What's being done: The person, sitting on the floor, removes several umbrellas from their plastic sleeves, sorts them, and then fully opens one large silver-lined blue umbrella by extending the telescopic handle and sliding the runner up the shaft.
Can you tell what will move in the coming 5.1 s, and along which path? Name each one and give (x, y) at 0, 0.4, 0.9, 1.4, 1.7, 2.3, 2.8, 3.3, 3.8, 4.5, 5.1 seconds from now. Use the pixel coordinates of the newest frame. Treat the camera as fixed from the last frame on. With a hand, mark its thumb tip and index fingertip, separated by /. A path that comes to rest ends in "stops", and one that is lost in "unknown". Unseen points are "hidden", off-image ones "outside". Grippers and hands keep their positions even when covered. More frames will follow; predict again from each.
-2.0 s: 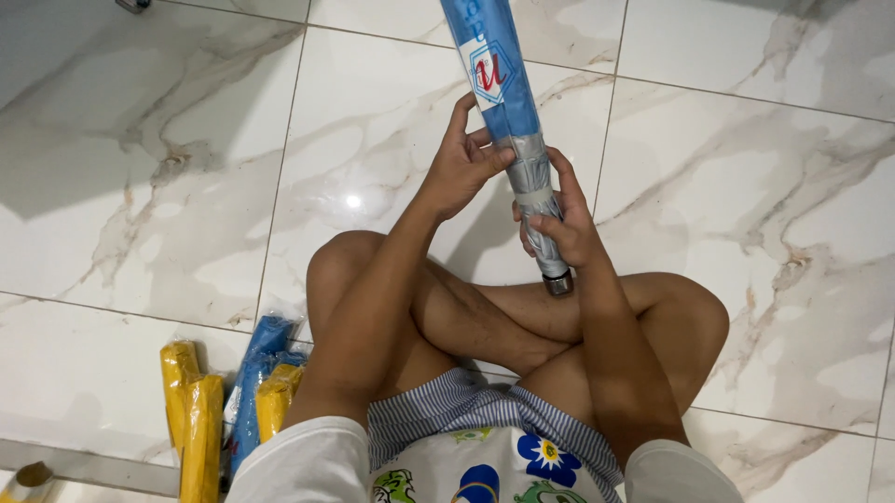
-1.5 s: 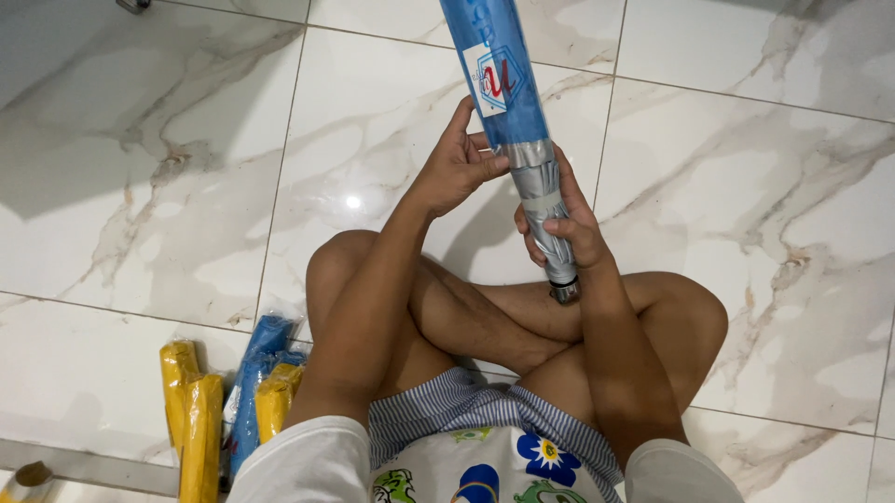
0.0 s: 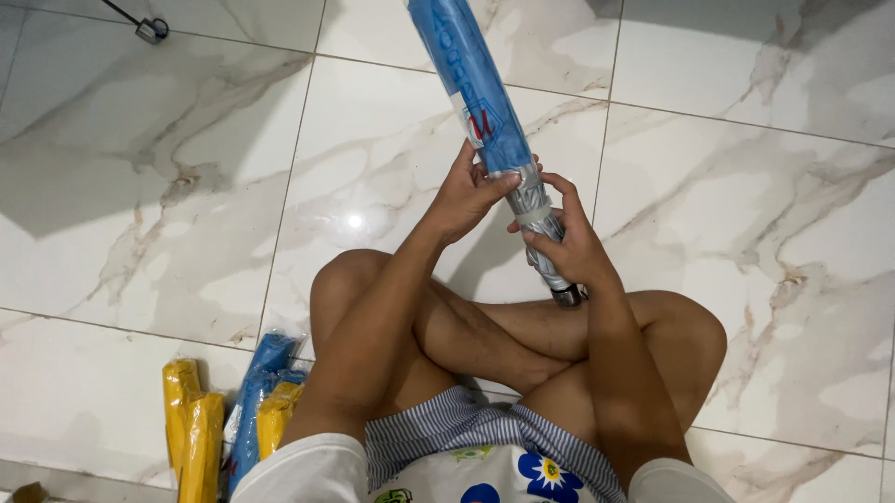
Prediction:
folded silver umbrella: (536, 217) (534, 217) (534, 218) (530, 214) (531, 213) (513, 220) (504, 226) (497, 209) (497, 187) (510, 188) (523, 213)
blue umbrella sleeve in clear plastic: (471, 84) (473, 79) (482, 71) (476, 73) (475, 76) (446, 98) (432, 96) (411, 83) (388, 77) (420, 59) (465, 86)
left hand: (521, 182)/(502, 126) (523, 204)/(501, 133) (517, 191)/(501, 130) (502, 162)/(503, 131) (504, 160)/(503, 127) (498, 156)/(480, 139) (489, 150)/(471, 143) (477, 142)/(465, 132) (446, 123)/(435, 107) (484, 173)/(445, 100) (505, 217)/(494, 124)
right hand: (529, 236)/(541, 175) (527, 233)/(542, 164) (528, 233)/(544, 167) (521, 233)/(534, 168) (524, 232)/(536, 168) (508, 251)/(513, 190) (499, 246)/(514, 180) (527, 220)/(503, 216) (519, 229)/(534, 195) (531, 222)/(528, 202) (547, 218)/(526, 207)

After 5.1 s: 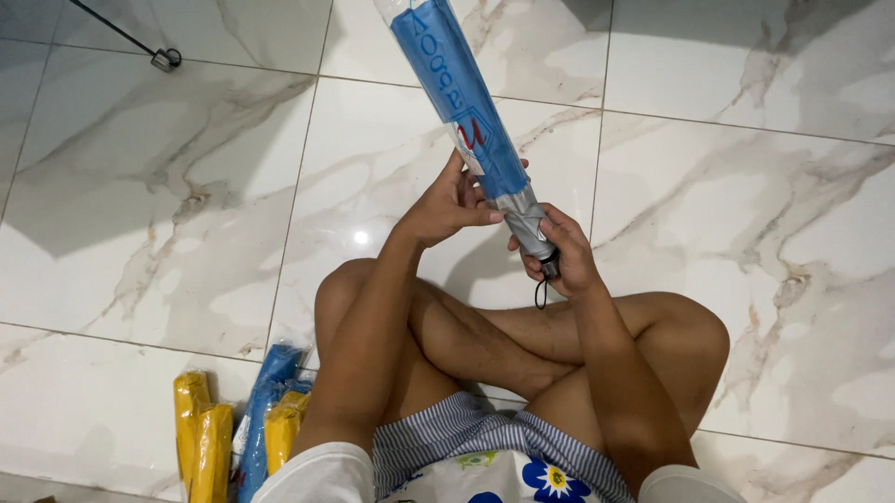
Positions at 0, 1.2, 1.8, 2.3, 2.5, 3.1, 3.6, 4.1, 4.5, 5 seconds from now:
folded silver umbrella: (520, 217) (493, 208) (512, 220) (519, 217) (522, 215) (501, 212) (505, 214) (507, 227) (510, 234) (506, 237)
blue umbrella sleeve in clear plastic: (459, 98) (426, 111) (464, 117) (500, 114) (487, 112) (459, 140) (466, 145) (478, 171) (476, 174) (486, 183)
left hand: (502, 221)/(488, 133) (498, 167)/(481, 161) (524, 196)/(497, 179) (540, 231)/(530, 176) (483, 180)/(470, 115) (479, 153)/(463, 143) (494, 161)/(462, 152) (516, 198)/(474, 189) (518, 226)/(482, 196) (512, 237)/(489, 208)
right hand: (543, 221)/(523, 212) (517, 214)/(505, 211) (510, 227)/(511, 211) (524, 221)/(529, 205) (523, 218)/(531, 204) (510, 227)/(527, 207) (510, 229)/(522, 187) (504, 236)/(504, 221) (498, 245)/(510, 225) (505, 240)/(503, 234)

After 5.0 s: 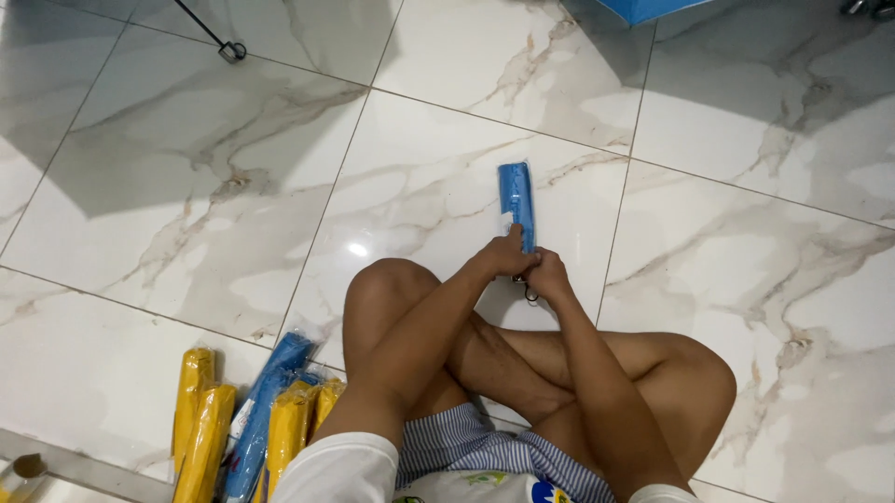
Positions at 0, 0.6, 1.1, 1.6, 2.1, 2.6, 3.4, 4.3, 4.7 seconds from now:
folded silver umbrella: (531, 260) (527, 262) (504, 256) hidden hidden hidden hidden hidden hidden
blue umbrella sleeve in clear plastic: (517, 207) (534, 202) (507, 174) (309, 312) (176, 456) outside (194, 494) (210, 491) (187, 486)
left hand: (537, 260)/(517, 231) (542, 241)/(519, 216) (522, 226)/(491, 187) (314, 359)/(308, 293) (204, 498)/(176, 438) outside outside/(177, 500) outside/(214, 481) (209, 483)/(192, 454)
right hand: (526, 264)/(524, 258) (508, 257)/(514, 251) (472, 283)/(491, 228) (399, 258)/(422, 184) (239, 376)/(222, 322) (207, 445)/(189, 394) (244, 444)/(219, 417) (241, 454)/(237, 419) (225, 449)/(217, 407)

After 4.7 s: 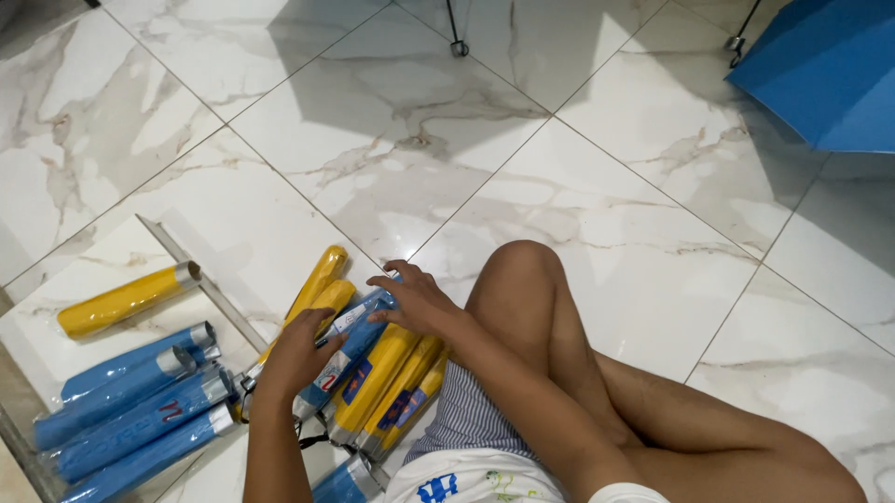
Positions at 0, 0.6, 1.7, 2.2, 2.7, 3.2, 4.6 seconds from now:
blue umbrella sleeve in clear plastic: (352, 321) (394, 335) hidden hidden hidden hidden hidden
large blue umbrella with silver lining: (832, 70) (832, 70) (832, 70) (832, 70) (832, 70) outside outside
left hand: (345, 337)/(335, 311) (574, 241)/(584, 220) (745, 266)/(761, 254) (789, 210)/(803, 198) (863, 140)/(865, 127) (842, 167)/(846, 144) outside
right hand: (369, 317)/(370, 285) (569, 248)/(580, 218) (754, 267)/(765, 253) (800, 211)/(808, 202) (856, 147)/(869, 143) (812, 158)/(848, 143) outside

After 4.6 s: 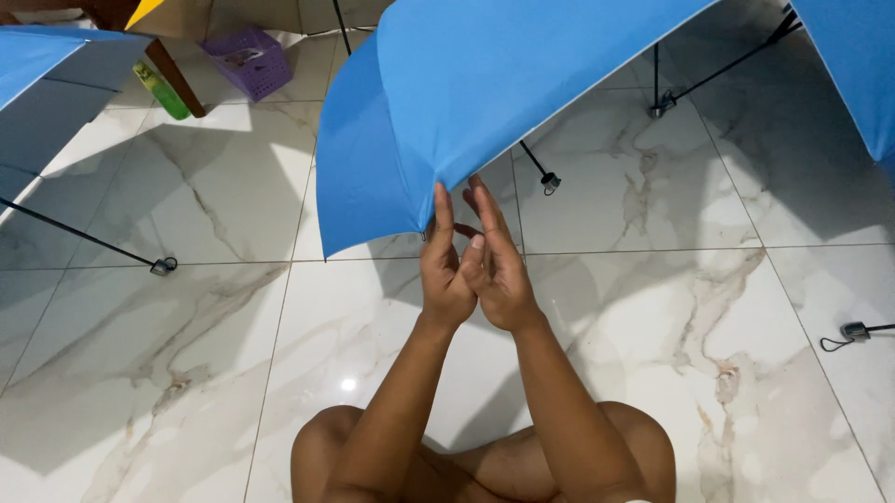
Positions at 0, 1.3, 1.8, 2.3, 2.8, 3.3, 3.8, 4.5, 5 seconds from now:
large blue umbrella with silver lining: (468, 77) (332, 37) (341, 98) (463, 229) (475, 239) (478, 219) (463, 217) (461, 240) (468, 273)
left hand: (478, 236)/(438, 186) (306, 136)/(130, 79) (483, 247)/(487, 195) (503, 280)/(513, 283) (521, 330)/(522, 326) (525, 319)/(528, 315) (523, 319)/(520, 307) (492, 296)/(504, 293) (488, 310)/(493, 289)
right hand: (475, 263)/(493, 197) (518, 218)/(514, 212) (521, 277)/(532, 259) (485, 353)/(516, 318) (545, 286)/(549, 273) (482, 231)/(499, 220) (487, 226)/(493, 222) (482, 263)/(486, 254) (506, 279)/(510, 280)

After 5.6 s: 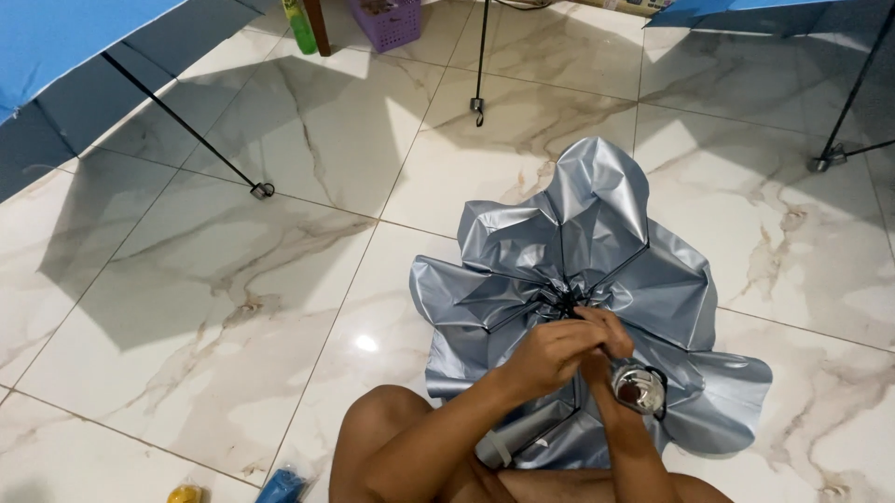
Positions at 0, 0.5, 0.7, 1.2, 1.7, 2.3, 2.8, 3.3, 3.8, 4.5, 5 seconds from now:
large blue umbrella with silver lining: (573, 302) (567, 306) (559, 304) (548, 307) (545, 315) (582, 317) (592, 317) (587, 319) (584, 320) (576, 322) (578, 316)
left hand: (595, 344)/(609, 337) (601, 328)/(618, 321) (599, 332)/(615, 326) (599, 343)/(611, 330) (592, 327)/(603, 313) (565, 367)/(565, 350) (527, 345)/(545, 310) (550, 345)/(552, 340) (558, 345)/(558, 340) (547, 333)/(543, 334) (565, 335)/(565, 326)
right hand: (576, 335)/(577, 312) (593, 329)/(583, 303) (581, 322)/(577, 297) (564, 323)/(570, 304) (558, 321)/(566, 309) (596, 307)/(604, 300) (610, 305)/(619, 298) (598, 309)/(607, 298) (591, 311)/(596, 298) (582, 326)/(570, 311) (571, 317)/(576, 302)

